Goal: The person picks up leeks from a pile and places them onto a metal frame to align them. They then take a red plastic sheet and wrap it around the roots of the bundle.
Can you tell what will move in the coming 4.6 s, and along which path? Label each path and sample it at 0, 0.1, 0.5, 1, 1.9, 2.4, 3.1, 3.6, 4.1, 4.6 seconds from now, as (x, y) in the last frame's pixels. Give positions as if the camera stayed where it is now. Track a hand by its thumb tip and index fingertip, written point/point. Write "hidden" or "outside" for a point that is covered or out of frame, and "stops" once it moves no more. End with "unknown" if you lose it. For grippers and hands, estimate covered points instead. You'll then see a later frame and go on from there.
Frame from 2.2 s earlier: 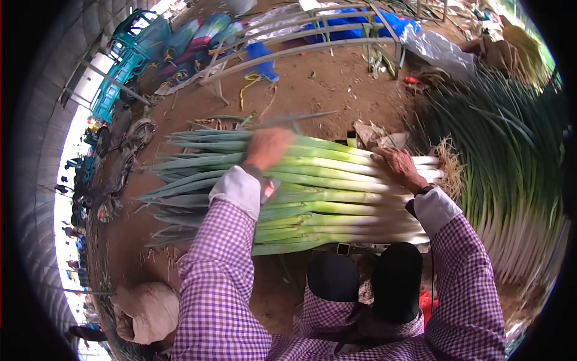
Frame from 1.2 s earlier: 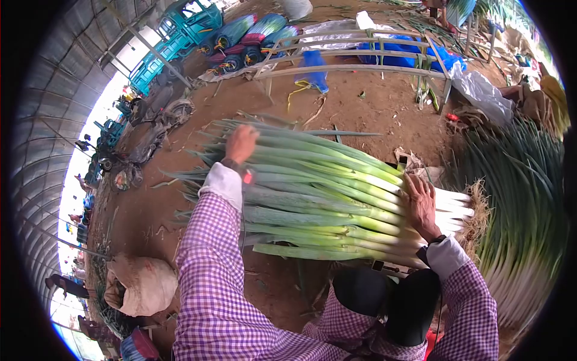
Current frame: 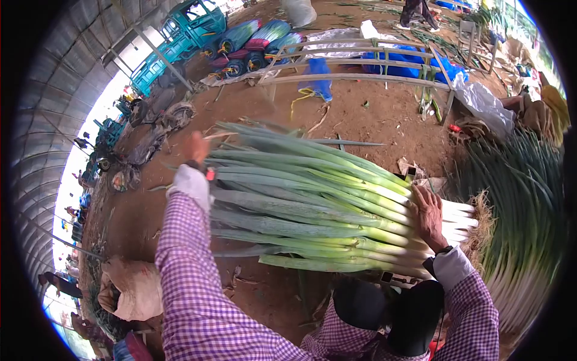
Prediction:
thin dry leek leaf: (217, 135) (182, 143) hidden hidden hidden hidden hidden hidden hidden hidden
left hand: (203, 140)/(199, 141) (164, 153)/(161, 154) (150, 185)/(135, 179) (371, 217)/(367, 185) (373, 216)/(369, 190) (377, 217)/(372, 189) (378, 216)/(375, 188) (375, 216)/(374, 190) stops
right hand: (410, 204)/(415, 186) (410, 204)/(415, 186) (410, 205)/(414, 186) (409, 204)/(415, 185) (443, 250)/(460, 229) (482, 200)/(492, 180) (457, 222)/(466, 202) (461, 245)/(467, 228) (448, 278)/(445, 272) (446, 275)/(444, 270)

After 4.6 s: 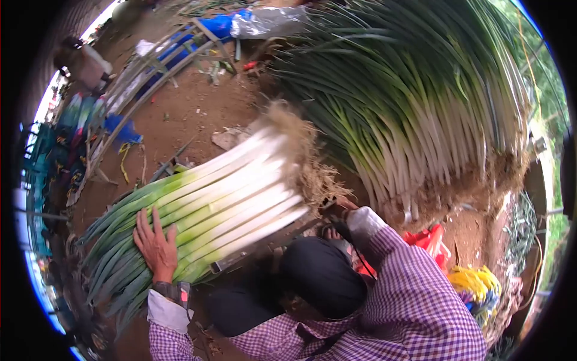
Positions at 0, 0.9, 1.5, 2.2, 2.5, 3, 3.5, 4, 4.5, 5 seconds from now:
red plastic sheet: hidden hidden (431, 254) (436, 253) (436, 251) (474, 250) (358, 298) (324, 318) (339, 289) (336, 331)
left hand: (170, 228)/(151, 208) (172, 229)/(150, 212) (166, 223)/(151, 208) (205, 268)/(195, 248) (207, 275)/(196, 254) (199, 266)/(187, 245) (268, 304)/(269, 271) (299, 308)/(303, 302) (281, 302)/(281, 292) (315, 310)/(299, 295)
right hand: (327, 192)/(323, 188) (379, 160)/(378, 152) (391, 293)/(394, 291) (411, 267)/(421, 257) (413, 262)/(428, 251) (460, 240)/(475, 228) outside (375, 336)/(375, 336) (416, 277)/(417, 273) (365, 340)/(377, 326)

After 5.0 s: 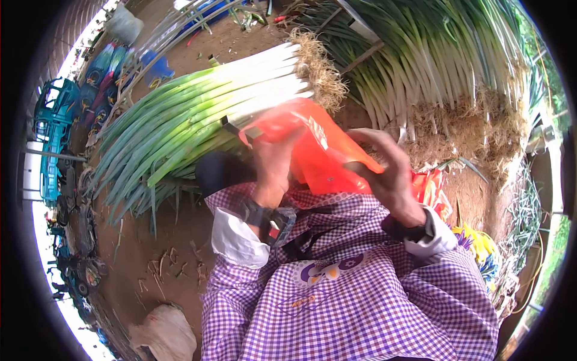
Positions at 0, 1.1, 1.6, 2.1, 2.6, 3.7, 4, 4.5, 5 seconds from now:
red plastic sheet: (317, 149) (325, 127) (319, 134) (342, 123) (344, 112) (294, 64) (297, 42) (298, 11) (300, 11)
left hand: (300, 128)/(290, 119) (279, 109)/(265, 59) (280, 94)/(286, 87) (280, 94)/(282, 94) (267, 101)/(267, 98) (203, 87)/(201, 85) (214, 51)/(215, 48) (222, 4)/outside outside
right hand: (347, 166)/(355, 133) (340, 87)/(333, 93) (326, 121)/(334, 51) (400, 91)/(395, 84) (408, 87)/(407, 86) (396, 12)/(384, 6) (374, 6)/(369, 7) (364, 13)/(360, 12) (357, 17)/(350, 15)

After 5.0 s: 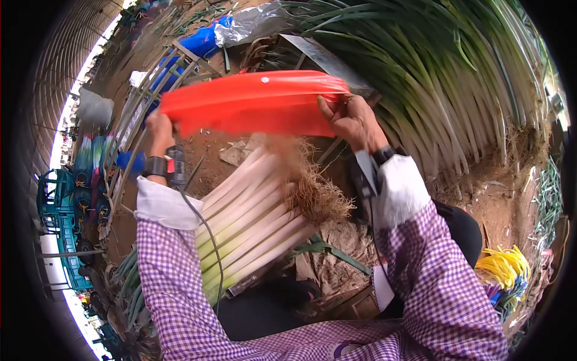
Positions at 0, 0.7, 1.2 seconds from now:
red plastic sheet: (254, 103) (290, 131) (309, 151)
left hand: (162, 106)/(167, 103) (223, 127)/(227, 127) (257, 140)/(264, 142)
right hand: (339, 84)/(328, 81) (349, 140)/(345, 136) (336, 178)/(332, 172)

